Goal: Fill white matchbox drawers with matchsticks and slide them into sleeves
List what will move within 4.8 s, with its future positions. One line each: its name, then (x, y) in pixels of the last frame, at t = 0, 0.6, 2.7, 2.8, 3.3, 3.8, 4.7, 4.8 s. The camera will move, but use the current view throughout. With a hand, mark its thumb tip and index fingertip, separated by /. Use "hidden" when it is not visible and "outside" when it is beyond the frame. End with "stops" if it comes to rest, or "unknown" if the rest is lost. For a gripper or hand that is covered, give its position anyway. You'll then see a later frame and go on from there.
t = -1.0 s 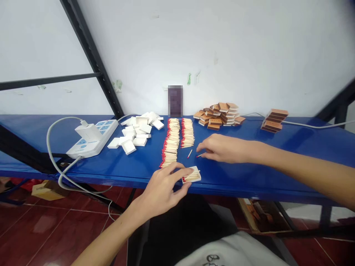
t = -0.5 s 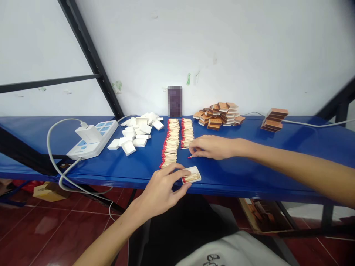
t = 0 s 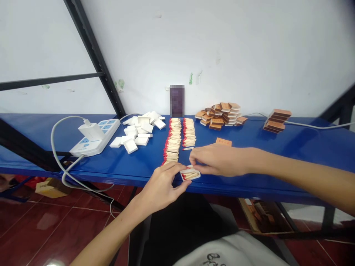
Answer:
left hand: (188, 181)/(190, 172) (188, 181)/(192, 174) (201, 222)/(210, 232) (190, 184)/(200, 185) (177, 177)/(180, 174) (182, 177)/(183, 166) stops
right hand: (196, 169)/(198, 170) (192, 174)/(194, 175) (192, 150)/(191, 152) (193, 149)/(192, 150) (194, 147)/(192, 149) (193, 149)/(192, 150) (192, 152)/(192, 154) (191, 150)/(193, 153)

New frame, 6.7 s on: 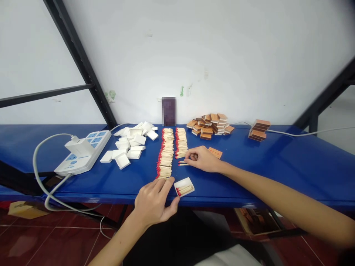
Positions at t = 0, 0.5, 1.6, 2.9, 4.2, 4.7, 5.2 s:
right hand: (186, 161)/(188, 164) (187, 159)/(181, 159) (188, 161)/(184, 162) (187, 160)/(180, 159) (188, 160)/(180, 158) (188, 161)/(180, 159) (185, 159)/(183, 162)

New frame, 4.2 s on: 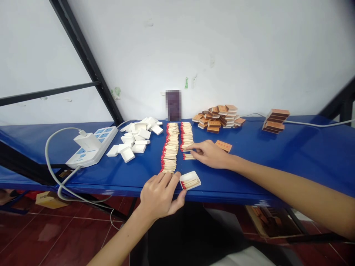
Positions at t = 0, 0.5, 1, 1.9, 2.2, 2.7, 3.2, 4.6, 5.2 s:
right hand: (193, 153)/(185, 151) (193, 153)/(185, 152) (190, 152)/(188, 155) (186, 158)/(187, 156) (187, 156)/(187, 156) (188, 155)/(186, 155) (188, 154)/(187, 155) (194, 162)/(190, 163) (197, 159)/(195, 161)

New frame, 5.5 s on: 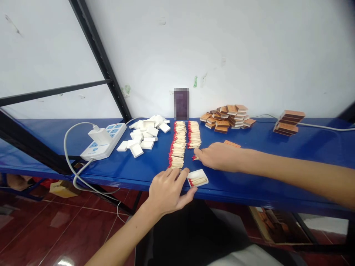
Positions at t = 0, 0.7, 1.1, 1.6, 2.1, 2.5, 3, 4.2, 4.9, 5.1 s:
bunch of red-tipped matchsticks: (197, 157) (197, 158) (197, 158) (197, 159) (196, 174) (195, 178) (197, 176) hidden hidden hidden
right hand: (207, 157)/(202, 158) (201, 161)/(203, 159) (200, 161)/(202, 159) (201, 162)/(203, 161) (203, 176)/(207, 177) (201, 183)/(205, 182) (199, 168)/(203, 173) (194, 183)/(198, 182) (198, 177)/(195, 174) (201, 182)/(194, 171)

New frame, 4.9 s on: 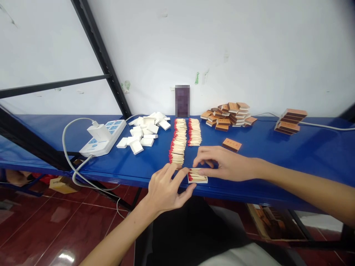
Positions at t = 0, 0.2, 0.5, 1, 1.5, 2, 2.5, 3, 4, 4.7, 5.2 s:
right hand: (199, 174)/(195, 172) (201, 180)/(194, 169) (198, 178)/(192, 170) (203, 187)/(196, 172) (202, 163)/(199, 161) (200, 151)/(194, 146) (198, 150)/(196, 147) (199, 153)/(198, 155) (202, 153)/(193, 150) (201, 149)/(193, 145) (200, 149)/(192, 146)

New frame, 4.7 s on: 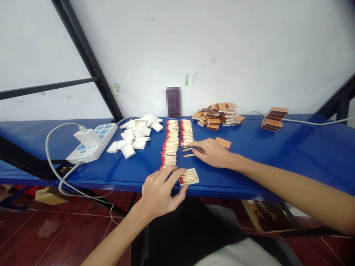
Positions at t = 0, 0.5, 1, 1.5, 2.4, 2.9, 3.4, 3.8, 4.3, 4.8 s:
small bunch of red-tipped matchsticks: (188, 153) (187, 152) (188, 151) (188, 151) (189, 156) (189, 158) (192, 159) (192, 157) (192, 156) (189, 171)
right hand: (193, 149)/(185, 146) (192, 149)/(185, 146) (194, 148)/(187, 146) (194, 147)/(189, 147) (191, 157)/(193, 157) (195, 163)/(192, 156) (195, 164)/(195, 159) (198, 162)/(198, 158) (197, 162)/(199, 157) (198, 174)/(198, 170)

